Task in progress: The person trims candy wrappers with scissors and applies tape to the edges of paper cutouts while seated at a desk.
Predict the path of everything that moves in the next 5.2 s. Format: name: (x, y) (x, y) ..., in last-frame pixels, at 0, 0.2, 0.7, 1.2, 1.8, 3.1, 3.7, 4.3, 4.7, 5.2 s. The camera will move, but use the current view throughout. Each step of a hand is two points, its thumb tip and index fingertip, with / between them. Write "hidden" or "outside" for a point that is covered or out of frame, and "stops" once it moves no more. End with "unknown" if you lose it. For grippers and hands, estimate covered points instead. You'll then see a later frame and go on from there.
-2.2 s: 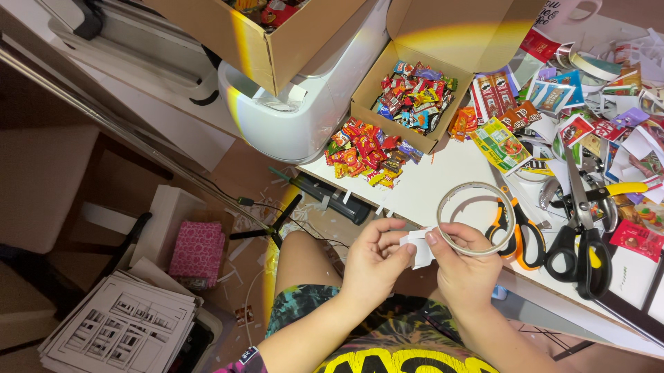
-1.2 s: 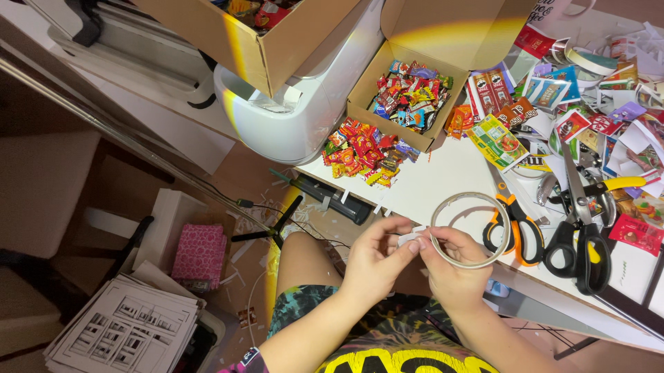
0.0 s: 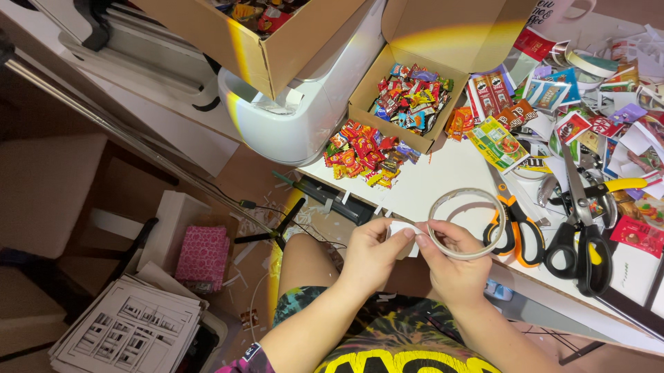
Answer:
white tape roll: (466, 223) (467, 221) (466, 227) (468, 246) (472, 205) (482, 219) (470, 213) (458, 221) (469, 212) (464, 213)
small yellow wrapper cutout with white back: (406, 236) (409, 240) (407, 240) (413, 245) (409, 239) (413, 238) (417, 247) (432, 275) (434, 259) (425, 254)
left hand: (411, 231)/(411, 232) (411, 230)/(408, 224) (409, 225)/(412, 225) (416, 227)/(416, 229) (407, 229)/(409, 218) (391, 235)/(377, 211) (381, 230)/(383, 225) (372, 234)/(366, 263) (369, 240)/(367, 241) (350, 224)/(357, 248)
right hand: (421, 238)/(430, 225) (428, 234)/(435, 222) (420, 235)/(426, 229) (422, 244)/(428, 244) (413, 229)/(423, 216) (427, 230)/(446, 217) (419, 246)/(445, 221) (443, 264)/(462, 249) (438, 245)/(459, 228) (429, 244)/(447, 225)

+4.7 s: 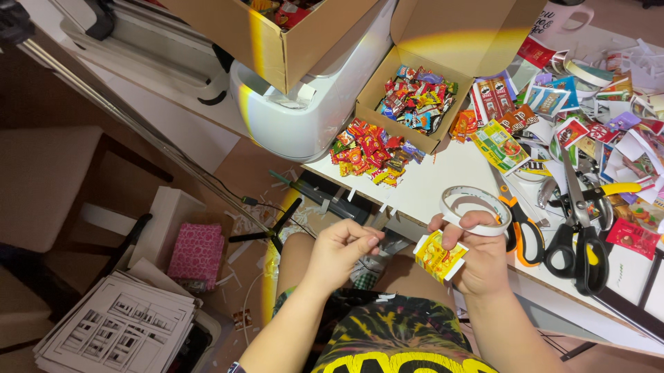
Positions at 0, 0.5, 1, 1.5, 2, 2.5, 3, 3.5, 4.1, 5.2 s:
white tape roll: (475, 210) (468, 211) (459, 210) (447, 212) (465, 195) (464, 185) stops
small yellow wrapper cutout with white back: (440, 256) (429, 252) (422, 250) (416, 261) (391, 235) (389, 239) (392, 229) (381, 216) (358, 213) (360, 218)
orange and black scissors: (509, 208) (509, 208) (509, 208) (509, 208) (509, 208) (509, 208) (507, 205) (496, 224) (404, 247) (389, 263)
left hand: (375, 237)/(373, 238) (355, 221)/(362, 245) (368, 241)/(368, 204) (387, 250)/(405, 237) (375, 246)/(381, 242) (382, 250)/(381, 241) (372, 235)/(390, 224) (380, 230)/(379, 213) (358, 229)/(352, 209) (359, 233)/(355, 213)
right hand: (444, 243)/(465, 226) (433, 242)/(452, 223) (430, 242)/(443, 220) (425, 246)/(429, 229) (437, 212)/(448, 228) (454, 213)/(460, 207) (501, 235)/(510, 210) (501, 238)/(505, 219) (407, 291)/(388, 245) (387, 301)/(378, 253)

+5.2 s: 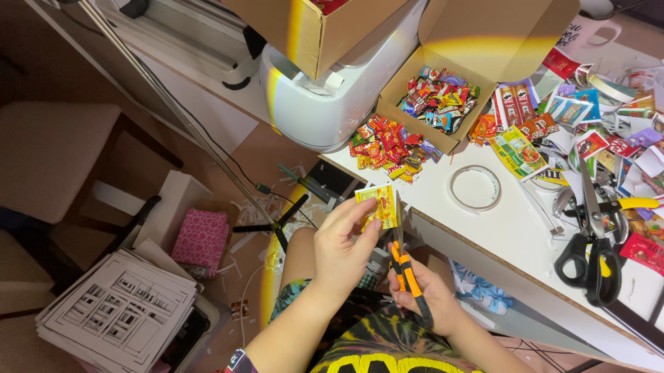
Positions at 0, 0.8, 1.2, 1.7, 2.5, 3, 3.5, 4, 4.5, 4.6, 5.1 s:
small yellow wrapper cutout with white back: (378, 207) (381, 210) (381, 210) (403, 234) (411, 278) (387, 226) (382, 211) (383, 213) (386, 214) (386, 214) (393, 213)
orange and black scissors: (402, 255) (401, 254) (401, 252) (457, 223) (431, 240) (442, 225) (400, 251) (399, 253) (401, 253) (401, 253) (409, 251)
left hand: (375, 222)/(373, 203) (379, 226)/(378, 207) (380, 226)/(378, 208) (404, 249)/(385, 213) (402, 278)/(410, 239) (377, 233)/(387, 218) (376, 224)/(371, 200) (379, 227)/(374, 203) (381, 228)/(376, 204) (381, 228)/(377, 205) (389, 227)/(384, 203)
right hand: (396, 293)/(388, 247) (395, 289)/(388, 257) (394, 290)/(391, 248) (417, 252)/(437, 218) (423, 270)/(414, 235) (439, 268)/(417, 221) (395, 292)/(383, 248) (392, 291)/(384, 253) (389, 284)/(385, 258) (388, 284)/(385, 257) (393, 280)/(394, 253)

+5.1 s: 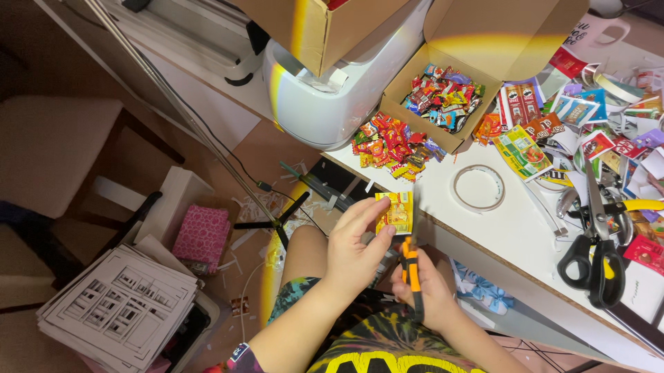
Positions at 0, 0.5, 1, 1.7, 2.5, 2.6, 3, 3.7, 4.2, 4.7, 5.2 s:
small yellow wrapper cutout with white back: (394, 212) (456, 205) (462, 201) (462, 201) (462, 201) (462, 201) (462, 201) (461, 197) (441, 230) (424, 239) (424, 243)
orange and black scissors: (410, 251) (466, 250) (440, 270) (388, 272) (425, 257) (429, 254) (473, 237) (525, 211) (524, 204) stops
left hand: (390, 227)/(386, 203) (446, 207)/(457, 187) (410, 203)/(448, 208) (374, 220)/(370, 223) (323, 201)/(334, 191) (325, 206)/(337, 202) (336, 209)/(347, 198) (464, 246)/(459, 214) (432, 231)/(429, 224) (420, 235)/(414, 223) (403, 241)/(411, 238)
right hand: (393, 280)/(395, 252) (479, 306)/(427, 249) (487, 326)/(400, 272) (425, 314)/(367, 279) (448, 307)/(396, 259) (450, 304)/(400, 256) (454, 279)/(457, 229) (519, 244)/(537, 218) (522, 236)/(533, 214) (481, 219)/(488, 202) (478, 206)/(479, 194)

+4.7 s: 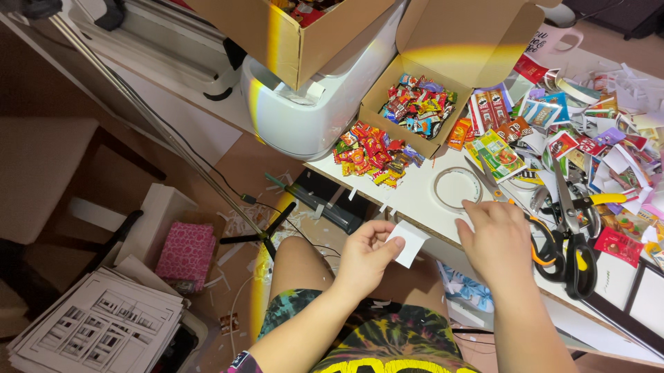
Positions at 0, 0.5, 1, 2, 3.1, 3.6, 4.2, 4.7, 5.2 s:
white tape roll: (458, 189) (450, 184) (468, 208) (442, 193) (443, 194) (414, 222) (459, 214) (435, 221) (448, 228)
small yellow wrapper cutout with white back: (407, 243) (406, 248) (382, 261) (340, 261) (354, 263) (388, 284) (391, 272) (386, 263) (388, 266)
left hand: (404, 239)/(397, 229) (386, 247)/(394, 243) (372, 251)/(381, 249) (334, 249)/(332, 250) (351, 254)/(345, 252) (386, 273)/(381, 266) (376, 272)/(380, 270) (377, 283)/(378, 283) (380, 262)/(366, 237)
right hand: (461, 221)/(466, 204) (457, 208)/(457, 197) (437, 232)/(441, 223) (355, 200)/(354, 198) (435, 212)/(439, 208) (410, 245)/(407, 232) (422, 234)/(428, 225) (406, 259)/(420, 231) (415, 251)/(424, 242)

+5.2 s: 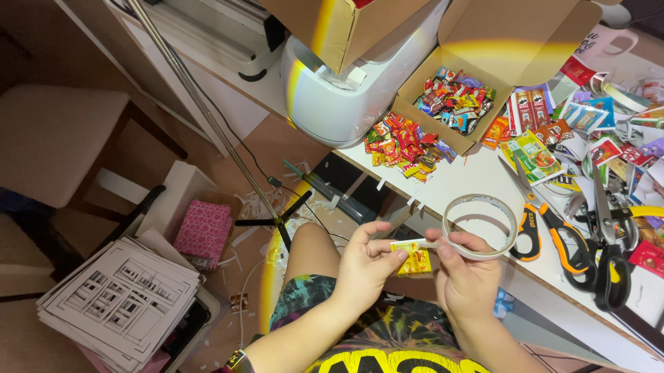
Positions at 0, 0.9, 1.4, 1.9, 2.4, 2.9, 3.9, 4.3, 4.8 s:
white tape roll: (479, 226) (461, 224) (466, 222) (460, 220) (462, 209) (459, 210) (480, 208) stops
small yellow wrapper cutout with white back: (414, 258) (414, 259) (407, 252) (406, 248) (410, 248) (414, 253) (432, 246) (431, 242) (424, 231)
orange and black scissors: (533, 204) (533, 204) (533, 204) (533, 204) (533, 204) (533, 204) (533, 204) (532, 205) (531, 219)
left hand: (404, 254)/(390, 228) (407, 251)/(398, 228) (396, 240)/(388, 215) (393, 238)/(385, 213) (404, 243)/(380, 207) (402, 244)/(390, 205) (427, 231)/(419, 225) (426, 226)/(414, 201) (420, 213)/(412, 198)
right hand: (441, 246)/(452, 237) (422, 242)/(431, 235) (425, 232)/(430, 225) (420, 227)/(427, 218) (424, 234)/(432, 230) (427, 238)/(435, 232) (495, 207)/(506, 208) (521, 246)/(536, 211) (505, 253)/(548, 213)

